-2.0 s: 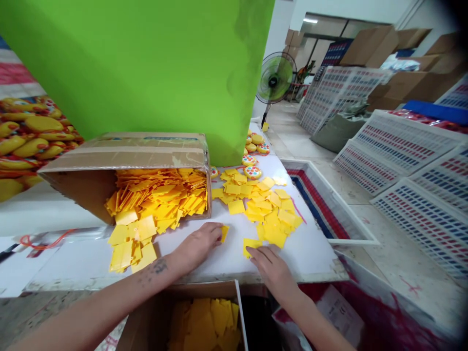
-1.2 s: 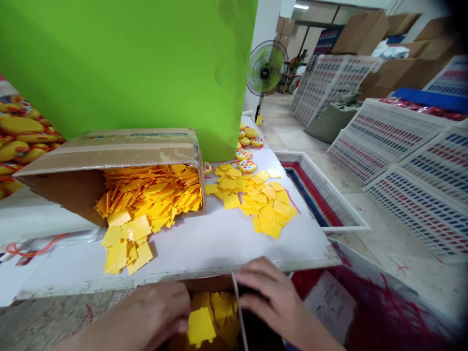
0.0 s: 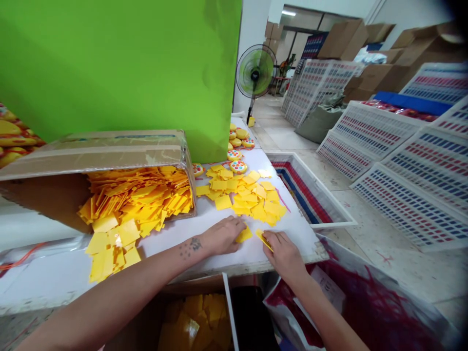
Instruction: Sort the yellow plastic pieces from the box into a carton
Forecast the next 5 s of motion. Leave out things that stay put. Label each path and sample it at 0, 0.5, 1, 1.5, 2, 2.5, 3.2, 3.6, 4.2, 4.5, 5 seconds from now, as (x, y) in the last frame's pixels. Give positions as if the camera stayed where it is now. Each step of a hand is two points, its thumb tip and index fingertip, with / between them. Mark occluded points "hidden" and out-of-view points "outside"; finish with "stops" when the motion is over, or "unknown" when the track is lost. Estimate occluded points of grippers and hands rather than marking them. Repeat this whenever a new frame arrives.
yellow plastic piece: (244, 235) (236, 227) (224, 222) (213, 217) (214, 217) (214, 217) (194, 330) hidden hidden hidden hidden
bunch of yellow plastic pieces: hidden hidden (255, 212) (217, 279) hidden hidden hidden hidden hidden hidden hidden
yellow plastic piece: hidden hidden hidden hidden hidden hidden (229, 203) (231, 202) (205, 314) hidden hidden
left hand: (240, 246)/(246, 232) (222, 232)/(234, 226) unknown
right hand: (267, 243)/(262, 237) (225, 305)/(213, 274) (255, 205)/(251, 205) (230, 257)/(225, 255) (245, 203)/(241, 204) (256, 200)/(245, 199) (217, 262)/(206, 253) (232, 207)/(231, 205) (229, 283)/(219, 273) (252, 226)/(256, 214) (259, 236)/(253, 223)

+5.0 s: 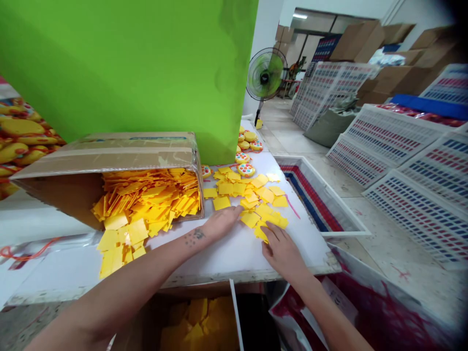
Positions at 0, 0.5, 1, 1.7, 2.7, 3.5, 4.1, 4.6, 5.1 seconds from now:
bunch of yellow plastic pieces: (260, 232) (240, 262) hidden hidden hidden hidden hidden hidden hidden
bunch of yellow plastic pieces: hidden (267, 229) (263, 230) (224, 324) hidden hidden hidden hidden hidden
yellow plastic piece: hidden (249, 218) (249, 218) (249, 220) (238, 223) (227, 224) (226, 229) stops
bunch of yellow plastic pieces: hidden hidden hidden hidden hidden (244, 201) (237, 201) (246, 200) (251, 221)
left hand: (237, 217)/(242, 215) (243, 254)/(244, 258) (240, 240)/(242, 234) (238, 226)/(246, 219) (232, 215)/(240, 212) (221, 216)/(228, 215) (223, 219)/(228, 219) (221, 222)/(225, 221) (219, 223)/(222, 219)
right hand: (266, 242)/(261, 228) (249, 291)/(248, 263) (257, 238)/(266, 220) (249, 313)/(238, 268) (275, 236)/(273, 228) (241, 210)/(238, 191) (237, 195)/(232, 192) (253, 192)/(254, 190) (242, 206)/(247, 208)

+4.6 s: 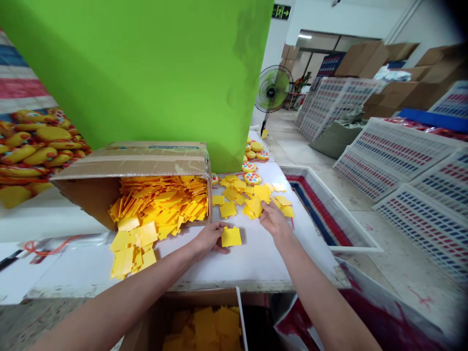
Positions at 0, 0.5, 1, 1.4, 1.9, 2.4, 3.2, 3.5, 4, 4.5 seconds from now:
yellow plastic piece: (231, 237) (230, 234) (216, 241) (214, 242) (212, 247) (210, 248) (206, 254) (185, 348) hidden hidden
bunch of yellow plastic pieces: (253, 208) (258, 228) (236, 346) hidden hidden hidden hidden hidden hidden hidden
bunch of yellow plastic pieces: (228, 210) (228, 210) (228, 210) (228, 210) (228, 225) (222, 292) hidden hidden hidden hidden
yellow plastic piece: hidden hidden (218, 201) (218, 201) (218, 201) (218, 201) (229, 209) (229, 326) hidden hidden
left hand: (228, 229)/(231, 228) (226, 229)/(229, 225) (211, 231)/(217, 228) (211, 234)/(215, 231) (213, 237)/(215, 236) (210, 238)/(212, 237) (207, 240)/(209, 240) (200, 315)/(207, 322) (256, 210)/(256, 200) (249, 202)/(255, 201)
right hand: (260, 200)/(261, 198) (249, 214)/(254, 215) (214, 316)/(192, 300) (220, 250)/(213, 244) (230, 231)/(228, 219) (230, 278)/(217, 250) (238, 213)/(229, 202) (236, 308)/(219, 281) (274, 230)/(269, 224) (276, 220)/(268, 218)

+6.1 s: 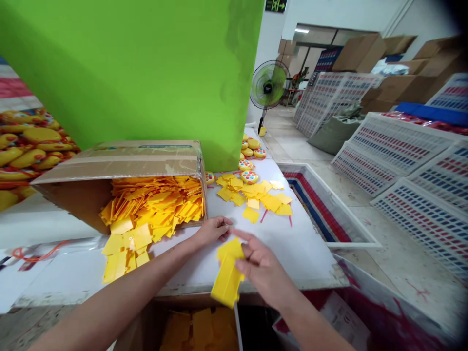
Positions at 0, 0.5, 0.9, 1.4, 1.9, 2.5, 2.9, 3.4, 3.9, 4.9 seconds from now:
yellow plastic piece: (251, 214) (250, 214) (245, 235) (224, 326) hidden hidden hidden hidden hidden hidden
yellow plastic piece: hidden hidden hidden (251, 211) (254, 213) (244, 219) (242, 221) (241, 223) stops
bunch of yellow plastic pieces: hidden hidden hidden hidden hidden (263, 205) (258, 203) (250, 231) hidden hidden
left hand: (230, 227)/(231, 226) (255, 228)/(251, 217) (239, 225)/(241, 227) (215, 291)/(212, 303) (250, 219)/(253, 214) (238, 225)/(243, 221) (237, 223)/(242, 220) (237, 223)/(241, 221) (246, 235)/(241, 221) (245, 233)/(241, 219)
right hand: (236, 269)/(230, 234) (250, 205)/(251, 199) (267, 210)/(262, 203) (250, 252)/(243, 235) (270, 212)/(267, 200) (244, 242)/(240, 225) (258, 207)/(258, 204) (257, 224)/(250, 223) (253, 217)/(257, 202) (271, 208)/(278, 195)

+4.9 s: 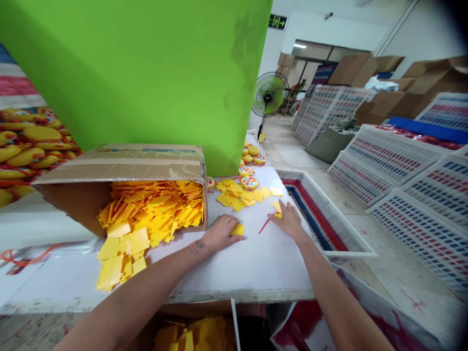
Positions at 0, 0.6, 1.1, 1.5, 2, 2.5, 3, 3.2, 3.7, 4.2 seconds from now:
bunch of yellow plastic pieces: (278, 211) (269, 224) hidden hidden hidden hidden hidden hidden hidden hidden
bunch of yellow plastic pieces: (262, 194) (262, 194) (260, 192) (264, 204) hidden hidden hidden hidden hidden hidden
bunch of yellow plastic pieces: hidden hidden hidden (245, 200) (245, 200) (246, 208) (245, 210) (247, 214) (257, 228) hidden
left hand: (245, 240)/(241, 225) (244, 240)/(241, 225) (245, 240)/(241, 225) (245, 240)/(241, 225) (244, 239)/(241, 227) (246, 241)/(241, 225) (245, 244)/(241, 228) (244, 243)/(239, 230) (229, 236)/(230, 239) (191, 343)/(203, 346)
right hand: (270, 214)/(277, 202) (274, 219)/(268, 217) (255, 195)/(258, 185) (260, 201)/(263, 192) (232, 247)/(223, 229) (251, 207)/(249, 199) (254, 214)/(247, 202) (258, 213)/(247, 200) (262, 229)/(255, 215) (254, 214)/(250, 205)

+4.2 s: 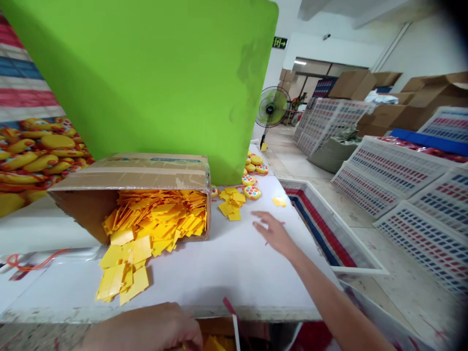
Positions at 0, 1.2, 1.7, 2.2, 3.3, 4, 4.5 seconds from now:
bunch of yellow plastic pieces: hidden hidden hidden hidden (233, 211) (240, 210) (225, 224)
left hand: outside (240, 242)/(242, 243) unknown
right hand: (257, 224)/(254, 215) (258, 257)/(247, 248) (235, 206)/(235, 196) (245, 204)/(245, 193) (237, 217)/(235, 205) (246, 210)/(242, 205) (224, 236)/(221, 228)

